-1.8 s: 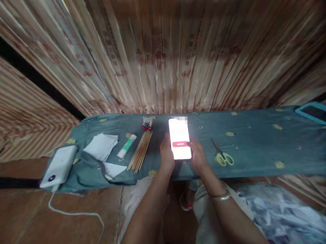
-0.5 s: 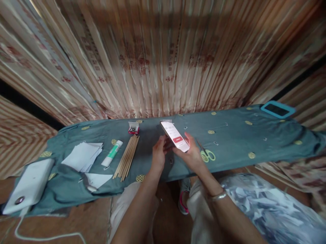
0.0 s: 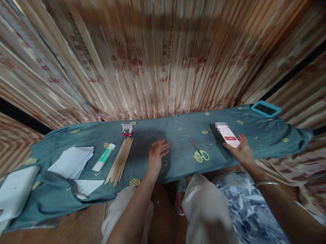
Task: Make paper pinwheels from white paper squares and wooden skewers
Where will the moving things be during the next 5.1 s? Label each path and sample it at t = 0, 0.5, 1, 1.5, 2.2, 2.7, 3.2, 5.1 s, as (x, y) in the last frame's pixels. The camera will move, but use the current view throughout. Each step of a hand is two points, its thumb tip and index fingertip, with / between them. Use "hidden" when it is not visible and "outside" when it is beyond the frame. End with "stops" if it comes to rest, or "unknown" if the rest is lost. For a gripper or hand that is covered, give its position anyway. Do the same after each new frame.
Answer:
smartphone: (228, 135) (245, 134) (261, 135) (261, 133) (257, 135) (257, 135) hidden hidden
left hand: (160, 140)/(166, 141) (162, 140)/(167, 141) (165, 140)/(168, 142) (166, 140)/(169, 142) (170, 144)/(170, 144) (164, 145)/(164, 140) (152, 148)/(153, 143) (155, 191)/(158, 197)
right hand: (224, 142)/(240, 135) (239, 140)/(260, 135) (251, 141)/(276, 141) (252, 132)/(271, 132) (211, 136)/(221, 126) (163, 146)/(159, 144) (157, 152)/(156, 145) (157, 151)/(154, 147)

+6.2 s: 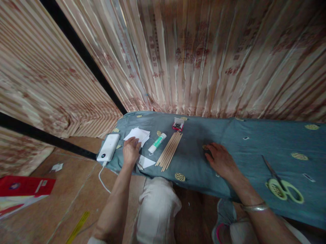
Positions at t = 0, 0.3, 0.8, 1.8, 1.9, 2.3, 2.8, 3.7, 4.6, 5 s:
left hand: (140, 143)/(139, 140) (136, 141)/(137, 140) (135, 140)/(136, 140) (136, 139)/(136, 144) (136, 139)/(136, 146) (135, 140)/(136, 142) (140, 142)/(139, 140) (144, 135)/(145, 136) (191, 203)/(192, 205) (140, 149)/(142, 142)

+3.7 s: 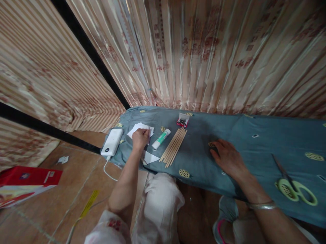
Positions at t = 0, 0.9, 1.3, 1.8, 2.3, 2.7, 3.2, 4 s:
white paper square: hidden (141, 131) (141, 131) (141, 131) (141, 131) (140, 132) (140, 132) (235, 146)
left hand: (147, 130)/(148, 131) (198, 200)/(199, 201) (143, 144)/(146, 137) (143, 139)/(145, 137) (142, 137)/(143, 138) (140, 135)/(139, 141) (136, 132)/(136, 132) (209, 143)/(206, 144)
right hand: (212, 149)/(210, 146) (212, 148)/(211, 145) (212, 149)/(211, 145) (212, 149)/(211, 145) (212, 149)/(211, 145) (212, 148)/(211, 145) (212, 149)/(211, 146) (255, 153)/(275, 133)

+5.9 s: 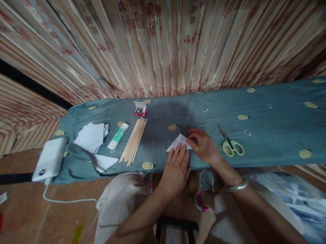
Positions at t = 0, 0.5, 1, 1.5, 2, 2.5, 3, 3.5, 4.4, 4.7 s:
white paper square: (180, 144) (180, 143) (180, 143) (180, 143) (182, 143) (183, 144) (183, 140) (181, 142) (187, 150) (186, 149)
left hand: (188, 167)/(189, 151) (189, 169)/(190, 151) (189, 169)/(189, 151) (185, 168)/(188, 151) (179, 169)/(183, 152) (176, 170)/(174, 152) (177, 164)/(172, 147) (185, 155)/(191, 144) (184, 160)/(186, 159) (182, 157)/(183, 158)
right hand: (188, 139)/(187, 141) (188, 139)/(187, 141) (187, 138)/(187, 141) (186, 141)/(186, 137) (192, 145)/(192, 134) (197, 143)/(193, 135) (191, 142)/(191, 142) (193, 151)/(188, 152) (197, 155)/(194, 156) (194, 149)/(193, 151)

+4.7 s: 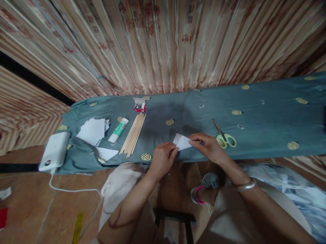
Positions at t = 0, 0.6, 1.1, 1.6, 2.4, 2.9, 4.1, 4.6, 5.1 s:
left hand: (178, 149)/(179, 150) (180, 150)/(184, 140) (183, 157)/(186, 145) (183, 157)/(185, 144) (184, 158)/(184, 144) (184, 161)/(183, 144) (167, 165)/(168, 152) (167, 165)/(169, 152) (165, 151)/(164, 141)
right hand: (190, 142)/(189, 143) (187, 138)/(189, 141) (186, 137)/(188, 140) (186, 136)/(188, 139) (185, 136)/(187, 139) (184, 139)/(186, 132) (188, 143)/(186, 135) (189, 143)/(186, 139) (191, 141)/(190, 141)

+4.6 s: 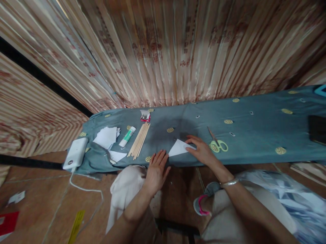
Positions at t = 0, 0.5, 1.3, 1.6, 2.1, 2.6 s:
white paper square: (180, 148) (178, 145) (176, 132) (175, 129) (169, 123) (162, 120)
green-handled scissors: (218, 142) (218, 142) (216, 138) (217, 139) (197, 141) (187, 145)
left hand: (168, 166)/(170, 156) (167, 154)/(165, 145) (172, 133)/(172, 137) (170, 130)/(168, 136) (165, 124)/(166, 127) (159, 121)/(161, 124)
right hand: (188, 147)/(185, 144) (188, 146)/(187, 146) (209, 135)/(210, 135) (214, 144)/(219, 142) (198, 142)/(197, 138) (186, 145)/(179, 143)

